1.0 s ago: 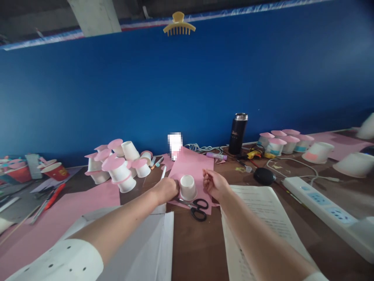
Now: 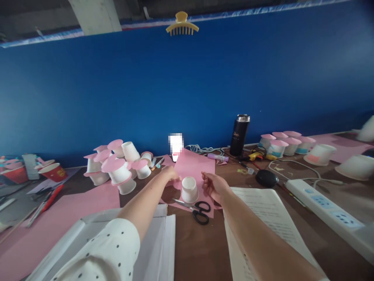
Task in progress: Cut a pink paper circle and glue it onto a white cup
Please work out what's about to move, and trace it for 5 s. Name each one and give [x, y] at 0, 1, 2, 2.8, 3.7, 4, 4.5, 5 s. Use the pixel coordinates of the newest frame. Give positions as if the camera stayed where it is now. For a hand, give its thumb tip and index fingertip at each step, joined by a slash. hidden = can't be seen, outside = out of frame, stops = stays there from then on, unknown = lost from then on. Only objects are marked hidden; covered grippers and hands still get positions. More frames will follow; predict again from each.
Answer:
pink paper circle: hidden [177, 184] [183, 181] [184, 183] [189, 184] stops
right hand: [202, 173]/[204, 173] [202, 173]/[204, 174] [192, 175]/[196, 183] [194, 174]/[197, 181] [195, 177]/[200, 184] stops

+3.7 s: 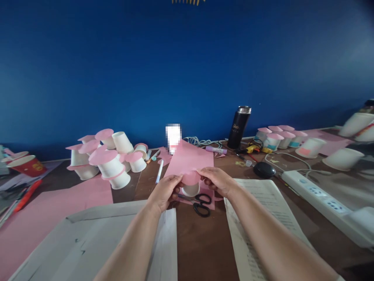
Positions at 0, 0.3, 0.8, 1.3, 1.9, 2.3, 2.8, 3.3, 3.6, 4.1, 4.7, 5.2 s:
left hand: [184, 174]/[181, 183] [184, 173]/[182, 185] [184, 174]/[182, 184] [184, 174]/[182, 184] [183, 175]/[182, 183] [184, 175]/[182, 181] [185, 174]/[182, 179] [176, 171]/[173, 169] [186, 175]/[186, 167] stops
right hand: [197, 170]/[201, 177] [196, 169]/[200, 177] [196, 169]/[202, 178] [196, 170]/[201, 178] [195, 171]/[199, 177] [194, 171]/[196, 175] [195, 171]/[196, 174] [200, 164]/[199, 166] [193, 172]/[188, 165] [190, 175]/[186, 169] [191, 172]/[187, 169] [189, 178]/[186, 167]

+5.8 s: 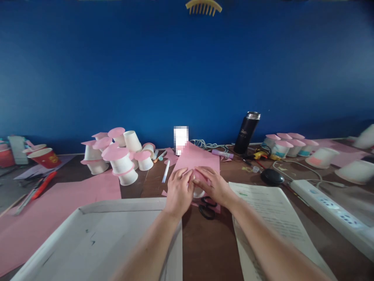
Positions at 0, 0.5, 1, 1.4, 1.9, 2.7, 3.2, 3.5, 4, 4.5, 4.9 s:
white paper cup: [198, 190] [198, 190] [198, 190] [198, 190] [198, 190] [198, 190] [198, 190] [198, 190] [198, 190] [197, 188] [193, 180]
left hand: [192, 178]/[193, 170] [192, 179]/[193, 170] [193, 178]/[193, 171] [185, 174]/[184, 163] [193, 179]/[192, 167] [192, 180]/[192, 168] [192, 180]/[194, 169] [192, 179]/[194, 168] [193, 179]/[193, 169] [200, 194]/[187, 167] [193, 184]/[186, 168]
right hand: [195, 181]/[194, 168] [199, 180]/[196, 167] [198, 178]/[197, 167] [211, 167]/[209, 156] [198, 177]/[198, 164] [198, 178]/[198, 164] [198, 177]/[199, 165] [198, 177]/[199, 164] [198, 177]/[198, 165] [213, 166]/[212, 159] [215, 165]/[209, 167]

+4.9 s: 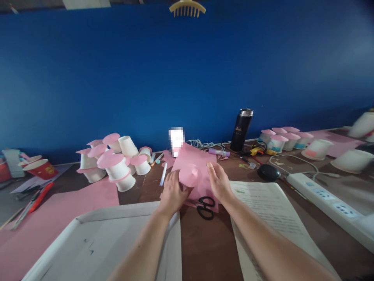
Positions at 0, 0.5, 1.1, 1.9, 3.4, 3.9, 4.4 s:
white paper cup: [188, 182] [187, 181] [186, 179] [191, 186] [135, 149] [135, 152] [136, 155]
pink paper circle: [190, 175] [189, 174] [188, 172] [194, 179] [135, 139] [134, 143] [133, 147]
white paper cup: [127, 146] [127, 146] [127, 146] [127, 146] [127, 146] [127, 146] [130, 138]
left hand: [190, 185]/[182, 169] [185, 180]/[181, 166] [184, 181]/[178, 166] [187, 189]/[188, 171] [140, 152]/[130, 148] unknown
right hand: [210, 164]/[205, 167] [204, 169]/[201, 171] [191, 181]/[202, 158] [189, 184]/[194, 160] [193, 180]/[192, 180] stops

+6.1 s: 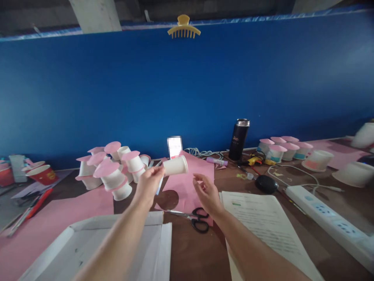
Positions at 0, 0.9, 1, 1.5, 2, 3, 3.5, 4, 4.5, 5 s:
white paper cup: [174, 165] [165, 176] [167, 176] [180, 183] [179, 179] [180, 180] [192, 185] [182, 189] [179, 188] [179, 188]
white paper cup: [185, 164] [206, 162] [209, 163] [212, 187] stops
white marker pen: [160, 184] [160, 184] [160, 184] [160, 184] [160, 184] [160, 184] [156, 182] [157, 172] [195, 189] [195, 188]
pale blue pen cap: [158, 191] hidden hidden hidden hidden hidden hidden hidden [185, 193] [181, 192]
left hand: [167, 173]/[166, 175] [157, 181]/[157, 182] [160, 181]/[159, 183] [171, 186]/[171, 188] [174, 186]/[177, 180] [175, 190]/[177, 189] [162, 187]/[160, 187] [156, 183]/[156, 184] [184, 197]/[187, 193] [181, 195]/[183, 192]
right hand: [195, 181]/[193, 176] [214, 169]/[212, 166] [214, 169]/[215, 163] [190, 185]/[189, 185] [192, 183]/[192, 183] [195, 180]/[197, 178] [192, 185]/[199, 171] [188, 189]/[196, 173] [190, 185]/[187, 195] [189, 182]/[184, 188]

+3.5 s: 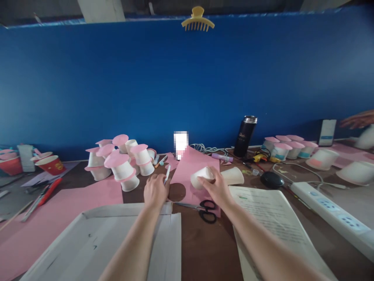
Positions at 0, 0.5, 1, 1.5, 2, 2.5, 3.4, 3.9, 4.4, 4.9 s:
white paper cup: [202, 177] [193, 180] [192, 178] [192, 178] [192, 178] [192, 178] [194, 180] [197, 174] [193, 175] [183, 171]
white marker pen: [167, 173] [168, 164] [209, 177] [207, 178] [215, 174] [202, 178] [203, 179] [212, 176] [213, 178] [211, 183]
pale blue pen cap: hidden hidden [197, 184] [193, 183] [201, 176] [193, 185] hidden hidden [154, 183] [154, 183]
left hand: [170, 179]/[168, 179] [165, 175]/[164, 176] [195, 188]/[197, 185] [192, 186]/[193, 184] [178, 178]/[182, 173] [196, 188]/[191, 190] [173, 178]/[170, 169] [180, 177]/[181, 183] [183, 179]/[182, 179] [179, 179]/[178, 178]
right hand: [201, 177]/[208, 165] [198, 181]/[204, 167] [201, 177]/[198, 187] [201, 174]/[194, 180] [214, 167]/[205, 171] [200, 174]/[193, 181] [192, 183]/[200, 167] [202, 173]/[206, 166] [204, 174]/[206, 164] [208, 177]/[203, 167]

